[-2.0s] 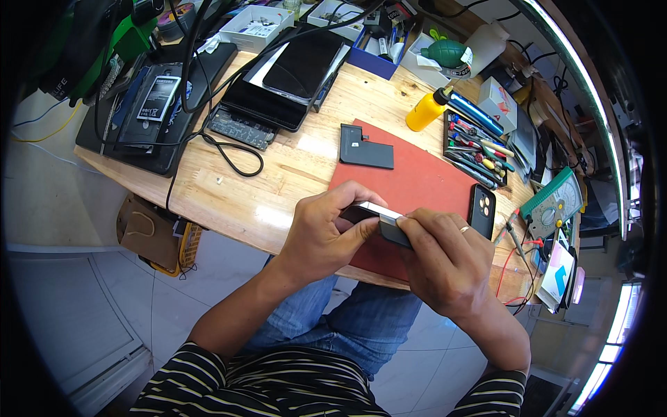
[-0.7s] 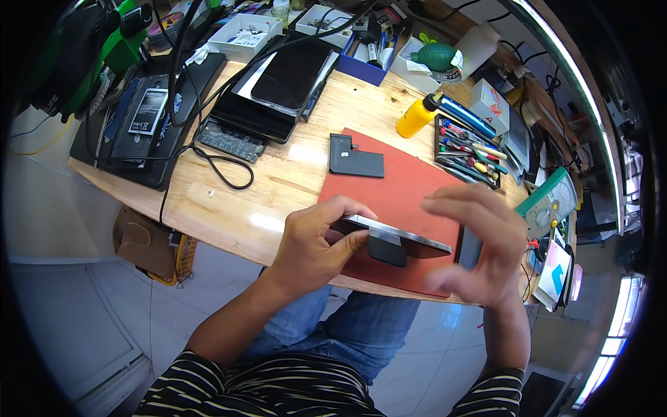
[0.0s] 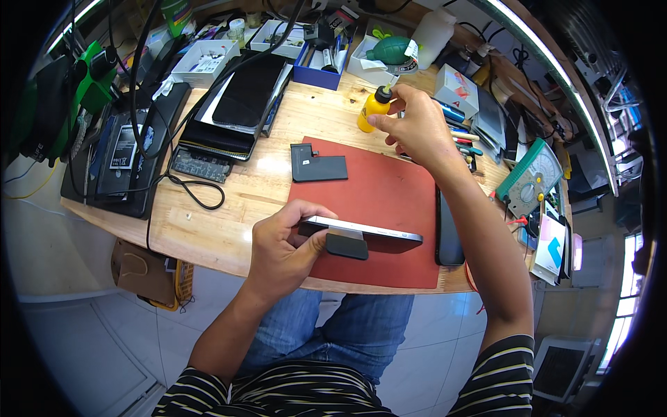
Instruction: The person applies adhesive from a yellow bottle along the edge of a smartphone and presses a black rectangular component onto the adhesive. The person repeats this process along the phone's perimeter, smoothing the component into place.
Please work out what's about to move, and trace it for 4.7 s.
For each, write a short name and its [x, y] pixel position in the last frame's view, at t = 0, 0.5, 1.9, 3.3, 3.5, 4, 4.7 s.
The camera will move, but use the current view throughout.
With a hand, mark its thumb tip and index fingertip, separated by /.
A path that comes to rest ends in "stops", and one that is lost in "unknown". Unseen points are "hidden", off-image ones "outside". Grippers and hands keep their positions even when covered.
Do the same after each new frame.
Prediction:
yellow needle-tip bottle: [374, 109] [456, 196] [441, 260] [442, 259] [428, 248] [412, 240] [406, 147]
right hand: [369, 119]/[383, 105] [453, 206]/[445, 178] [427, 275]/[435, 251] [428, 274]/[433, 247] [417, 265]/[418, 240] [408, 256]/[410, 233] [403, 157]/[405, 137]

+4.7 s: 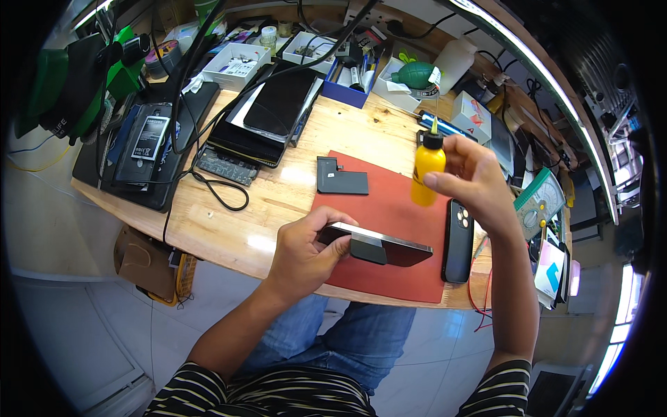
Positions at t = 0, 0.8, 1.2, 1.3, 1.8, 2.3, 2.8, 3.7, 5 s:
black smartphone with silver edges: [377, 242] [375, 236] [355, 228] [355, 228] [354, 229] [354, 229] [353, 230] [352, 226] [373, 237]
yellow needle-tip bottle: [428, 170] [393, 132] stops
black rectangular pry tool: [368, 249] [370, 239] [367, 244] [367, 244] [368, 242] [368, 242] [370, 242] [364, 239] [412, 249]
left hand: [355, 236]/[351, 225] [356, 229]/[355, 217] [353, 235]/[353, 219] [353, 235]/[353, 219] [359, 235]/[355, 220] [359, 236]/[355, 221] [360, 237]/[355, 220] [356, 231]/[358, 209] [362, 232]/[354, 212]
right hand: [423, 179]/[425, 160] [406, 236]/[418, 192] [377, 257]/[373, 232] [377, 257]/[373, 233] [378, 252]/[373, 232] [379, 252]/[375, 233] [377, 251]/[375, 233] [381, 249]/[372, 225] [411, 252]/[412, 235]

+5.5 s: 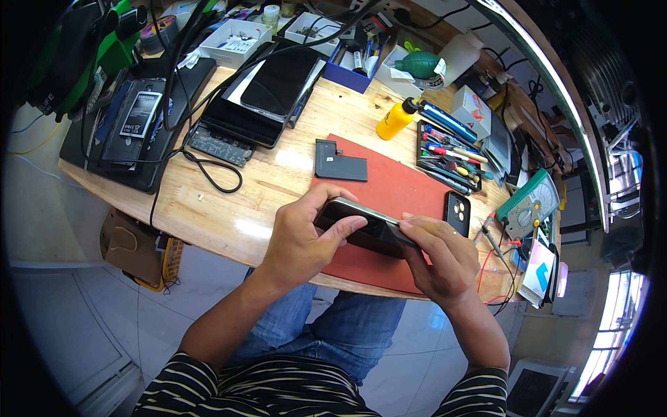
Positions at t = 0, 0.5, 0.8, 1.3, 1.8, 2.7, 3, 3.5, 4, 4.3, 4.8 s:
black rectangular pry tool: [404, 236] [395, 241] [392, 242] [393, 253] [393, 250] [395, 250] [396, 250] [399, 250] [393, 235] [384, 229] [384, 228]
left hand: [361, 219]/[351, 203] [365, 224]/[351, 206] [369, 231]/[350, 208] [369, 233]/[347, 213] [376, 239]/[347, 216] [375, 241]/[348, 218] [377, 242]/[348, 220] [378, 241]/[347, 220] [372, 227]/[345, 210] [364, 222]/[334, 208] [363, 217]/[333, 206]
right hand: [400, 238]/[406, 223] [405, 245]/[403, 228] [408, 246]/[400, 227] [400, 258]/[398, 236] [403, 264]/[401, 235] [401, 262]/[400, 235] [400, 259]/[401, 237] [390, 268]/[400, 237] [418, 152]/[433, 129] [388, 144]/[416, 114] [400, 120]/[412, 114]

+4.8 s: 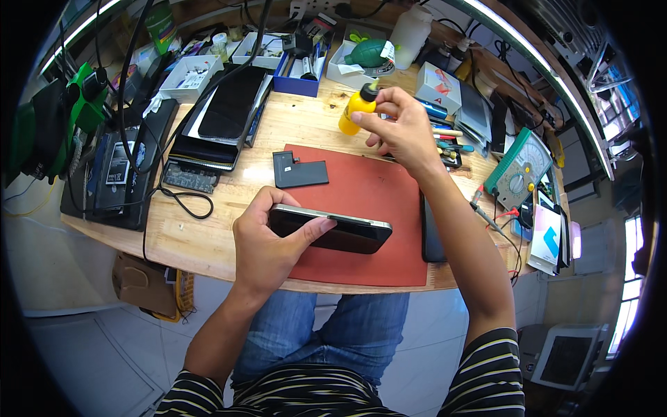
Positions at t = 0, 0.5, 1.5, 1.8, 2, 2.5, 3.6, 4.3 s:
yellow needle-tip bottle: [357, 111] [460, 220] [438, 240] [441, 239] [446, 241] [466, 227] [351, 122] [351, 122]
left hand: [328, 219]/[298, 214] [327, 218]/[298, 213] [329, 219]/[299, 214] [329, 219]/[299, 214] [329, 219]/[299, 214] [329, 221]/[298, 215] [338, 225]/[308, 206] [334, 229]/[307, 203]
right hand: [353, 114]/[368, 105] [465, 227]/[451, 207] [429, 250]/[430, 231] [432, 252]/[435, 234] [438, 253]/[440, 232] [464, 232]/[455, 209] [373, 222]/[393, 171] [351, 237]/[344, 218]

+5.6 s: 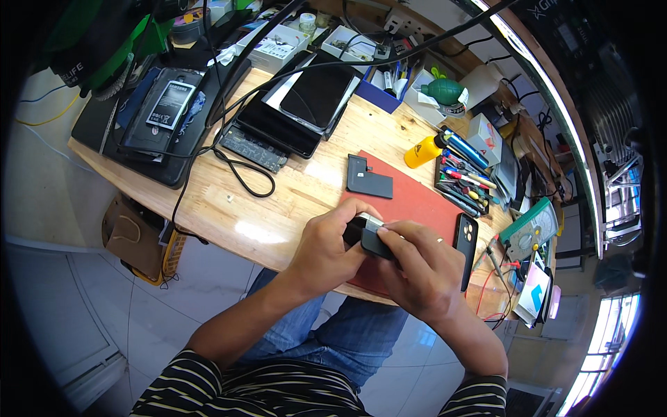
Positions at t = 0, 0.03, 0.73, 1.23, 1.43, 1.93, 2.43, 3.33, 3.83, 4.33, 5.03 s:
black smartphone with silver edges: [369, 225] [368, 226] [367, 226] [368, 227] [367, 228] [368, 229] [395, 247] stops
yellow needle-tip bottle: [424, 151] [424, 151] [424, 151] [424, 151] [424, 151] [424, 151] [424, 151] [457, 199] [447, 263] stops
black rectangular pry tool: [375, 243] [375, 243] [381, 241] [383, 239] [385, 239] [390, 238] [391, 237] [395, 245] [399, 257] stops
left hand: [374, 238]/[374, 216] [371, 238]/[374, 216] [368, 236]/[374, 217] [372, 234]/[375, 217] [374, 234]/[376, 217] [374, 233]/[377, 218] [377, 235]/[376, 222] [384, 239]/[381, 223] [386, 247]/[383, 229] stops
right hand: [384, 255]/[387, 230] [383, 255]/[387, 229] [384, 253]/[387, 228] [387, 248]/[388, 229] [387, 247]/[389, 229] [385, 246]/[389, 229] [405, 236]/[422, 200] [458, 201]/[448, 177] [441, 274]/[431, 250] stops

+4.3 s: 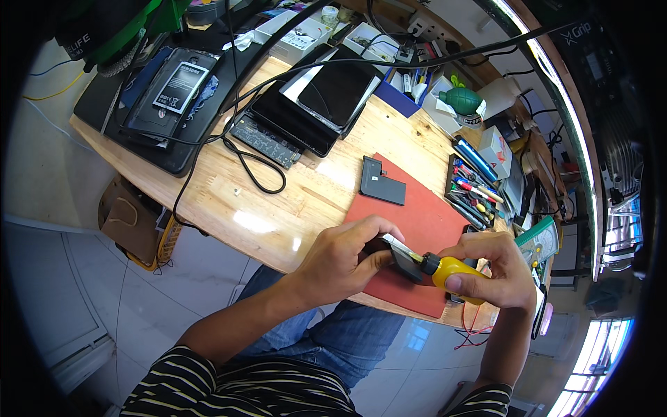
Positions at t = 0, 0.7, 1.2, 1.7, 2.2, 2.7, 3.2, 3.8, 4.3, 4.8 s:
black smartphone with silver edges: [401, 256] [402, 258] [407, 258] [405, 253] [383, 232] stops
yellow needle-tip bottle: [454, 276] [455, 277] [454, 188] [441, 151] stops
black rectangular pry tool: [406, 267] [408, 266] [402, 256] [395, 247] [388, 249] [397, 247] [402, 246] [407, 249] [406, 249] [392, 251]
left hand: [392, 254]/[393, 235] [395, 255]/[395, 237] [394, 250]/[391, 233] [387, 239]/[387, 227] [386, 242]/[386, 223] [388, 243]/[388, 228] [392, 242]/[389, 231] [393, 242]/[389, 231] [393, 242]/[389, 231] [385, 244]/[390, 223]
right hand: [445, 286]/[439, 264] [445, 286]/[442, 265] [456, 194]/[464, 175] [455, 172]/[476, 152] [394, 264]/[401, 241] [400, 253]/[405, 239] [400, 255]/[407, 238] [400, 253]/[405, 238] [400, 253]/[405, 238] [395, 261]/[402, 237]

